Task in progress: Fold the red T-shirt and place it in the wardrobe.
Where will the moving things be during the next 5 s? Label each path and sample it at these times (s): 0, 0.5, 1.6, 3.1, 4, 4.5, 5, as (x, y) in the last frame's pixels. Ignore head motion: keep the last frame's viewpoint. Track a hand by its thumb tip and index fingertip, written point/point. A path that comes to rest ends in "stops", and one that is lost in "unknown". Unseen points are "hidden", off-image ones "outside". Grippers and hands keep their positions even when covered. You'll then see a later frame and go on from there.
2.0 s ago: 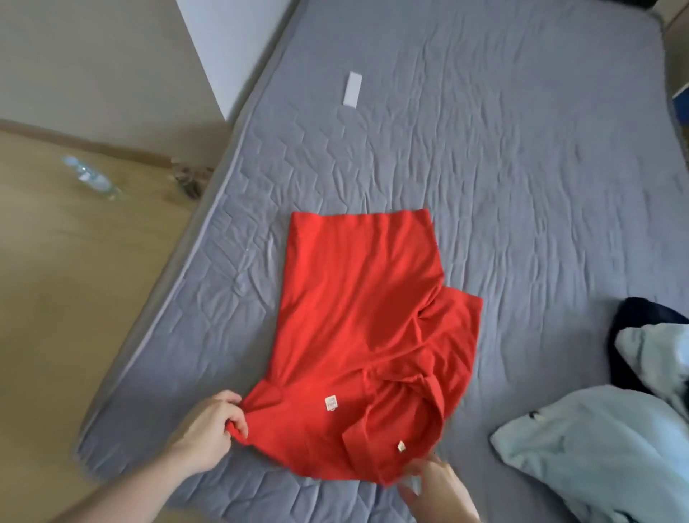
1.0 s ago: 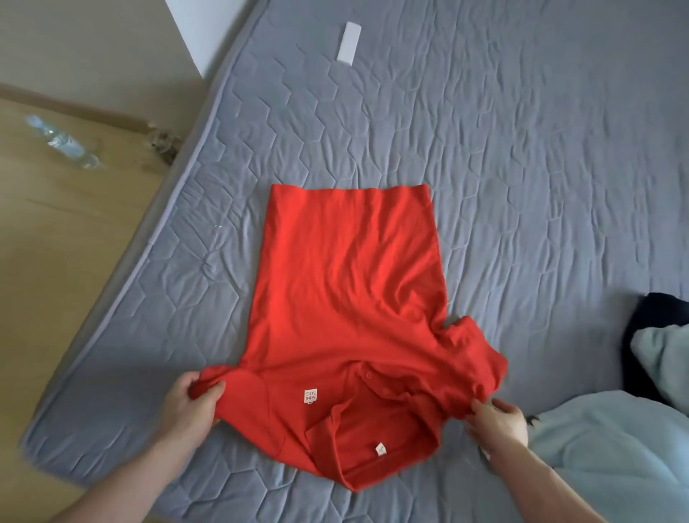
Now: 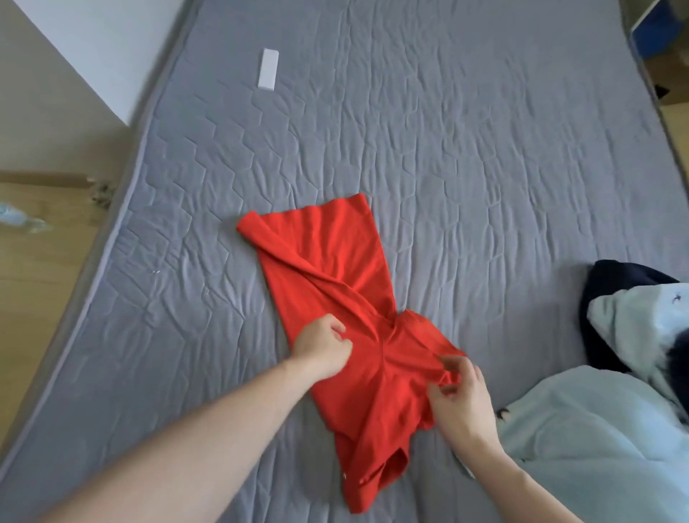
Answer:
red T-shirt: (355, 345) (345, 332) (360, 346) (340, 456) (334, 339) (341, 336) (352, 360)
left hand: (344, 342)/(344, 333) (307, 267)/(292, 245) (315, 370)/(315, 353) outside (294, 293)/(300, 288) (334, 313)/(321, 257) (331, 322)/(330, 316)
right hand: (428, 384)/(436, 362) (365, 407)/(389, 393) (431, 359)/(446, 361) outside (385, 283)/(384, 307) (342, 359)/(397, 333) (393, 377)/(392, 372)

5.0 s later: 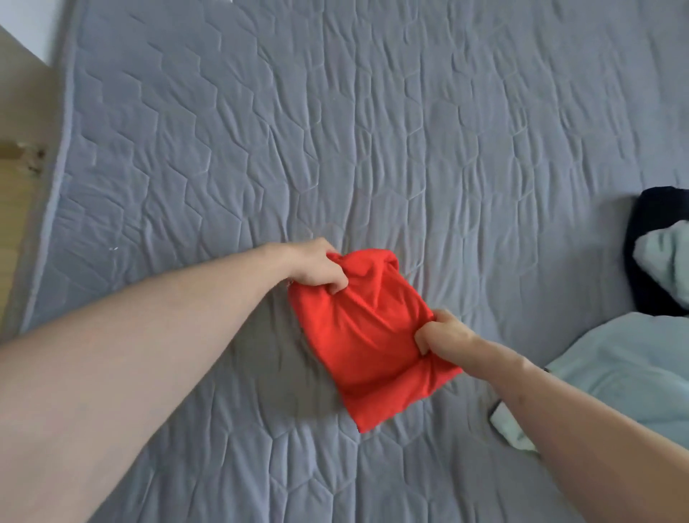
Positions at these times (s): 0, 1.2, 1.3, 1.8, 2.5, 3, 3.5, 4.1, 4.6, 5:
red T-shirt: (369, 334) (345, 453) outside hidden hidden hidden hidden hidden hidden hidden
left hand: (339, 292)/(336, 284) (273, 448)/(292, 428) outside/(253, 501) unknown
right hand: (421, 349)/(419, 343) (431, 440)/(423, 402) (437, 505)/(429, 455) unknown

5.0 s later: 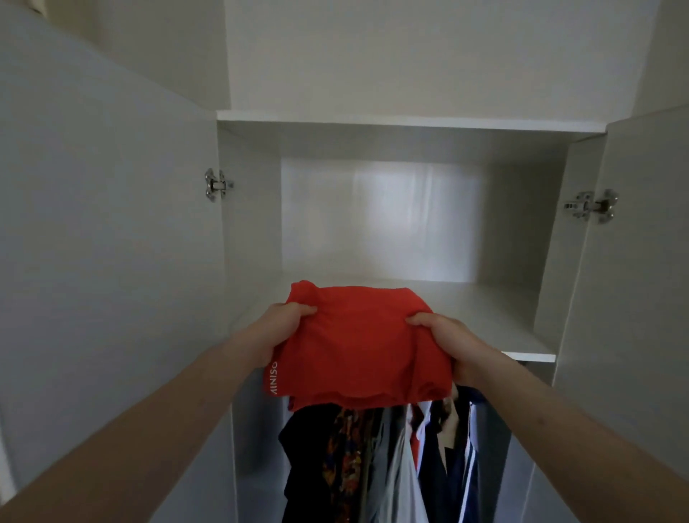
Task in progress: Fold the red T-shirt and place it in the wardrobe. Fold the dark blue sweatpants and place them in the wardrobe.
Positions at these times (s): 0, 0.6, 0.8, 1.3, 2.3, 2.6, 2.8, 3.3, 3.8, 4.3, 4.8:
red T-shirt: (358, 345) (331, 297) (329, 309) (321, 297) (314, 277) (321, 279) (321, 279) (321, 279) hidden hidden hidden
left hand: (319, 308)/(314, 316) (311, 269)/(306, 277) (316, 285)/(291, 260) (337, 312)/(329, 299) (326, 282)/(311, 270) (319, 294)/(308, 277) (318, 305)/(305, 294) outside unknown
right hand: (406, 320)/(403, 321) (366, 283)/(369, 285) (362, 296)/(380, 280) (341, 310)/(347, 299) (344, 304)/(355, 292) (344, 312)/(355, 299) (357, 330)/(372, 311) outside unknown

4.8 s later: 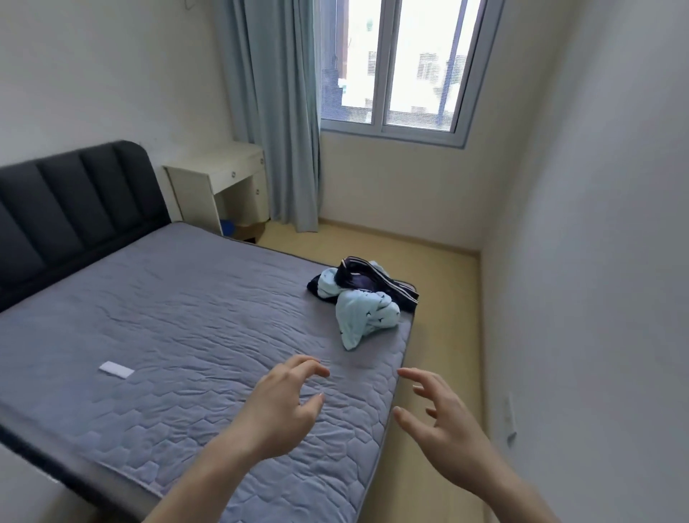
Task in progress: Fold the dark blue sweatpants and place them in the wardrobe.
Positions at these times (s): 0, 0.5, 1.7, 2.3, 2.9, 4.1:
dark blue sweatpants with white stripes: (375, 280) (375, 280) (375, 280) (371, 278) (372, 244) (328, 271)
left hand: (325, 390)/(331, 373) (365, 315)/(366, 304) (349, 261)/(348, 258) (343, 287)/(341, 286) (358, 268)/(356, 264) (296, 208)/(303, 212)
right hand: (395, 409)/(398, 371) (426, 305)/(421, 285) (380, 262)/(374, 259) (366, 288)/(361, 290) (373, 227)/(366, 221) (354, 290)/(341, 282)

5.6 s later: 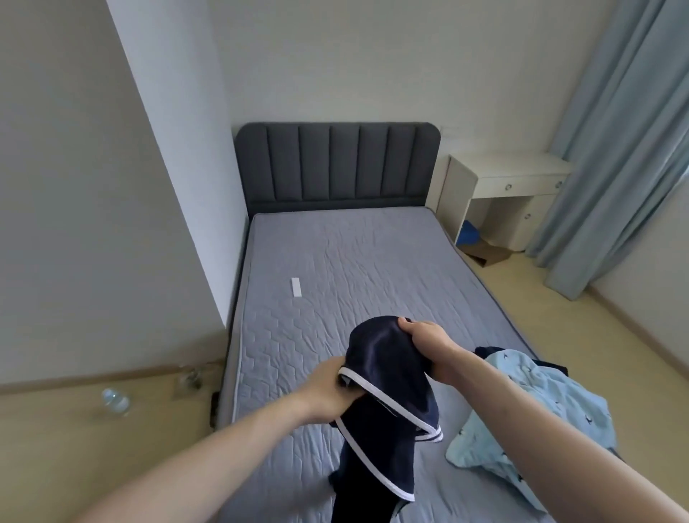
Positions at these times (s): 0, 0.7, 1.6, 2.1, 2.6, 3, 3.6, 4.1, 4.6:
dark blue sweatpants with white stripes: (385, 404) (415, 371) (387, 370) (345, 411) (351, 419) (359, 420) (369, 244) (380, 220) (357, 393)
left hand: (372, 390)/(372, 382) (295, 346)/(279, 356) (353, 347)/(347, 339) (368, 339)/(379, 331) (326, 416)/(332, 389) (308, 386)/(301, 391) (318, 146)/(312, 159) (325, 196)/(323, 199) (326, 451)/(325, 450)
right hand: (396, 320)/(392, 336) (445, 326)/(452, 341) (411, 310)/(391, 307) (383, 372)/(382, 322) (372, 357)/(372, 354) (410, 373)/(426, 373) (438, 166)/(435, 171) (438, 215)/(443, 210) (417, 442)/(409, 440)

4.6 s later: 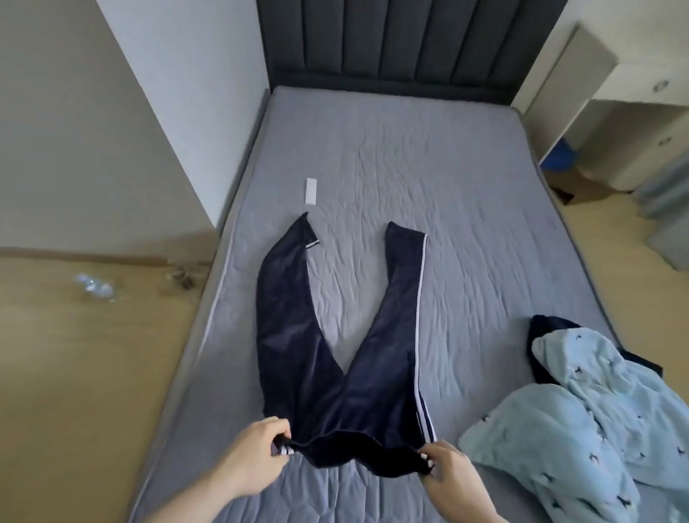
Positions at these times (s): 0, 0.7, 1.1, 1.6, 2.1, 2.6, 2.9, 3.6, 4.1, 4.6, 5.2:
dark blue sweatpants with white stripes: (344, 383) (360, 406) (377, 387) (375, 369) (366, 363) (383, 344) (379, 335) (385, 328) (388, 341) (386, 368) (385, 393)
left hand: (280, 454)/(279, 450) (353, 475)/(357, 479) (417, 519)/(416, 519) (327, 371)/(323, 357) (319, 349)/(306, 326) (347, 349)/(298, 320) (348, 350)/(298, 320) (347, 350)/(297, 322) (347, 351)/(301, 317) (335, 396)/(311, 368) (370, 506)/(362, 499)
right hand: (425, 473)/(414, 465) outside/(406, 514) (467, 503)/(448, 486) (391, 397)/(393, 385) (344, 330)/(347, 322) (411, 347)/(416, 342) (369, 305)/(371, 288) (408, 260)/(414, 267) (425, 319)/(420, 326) (401, 400)/(411, 406) (416, 493)/(406, 501)

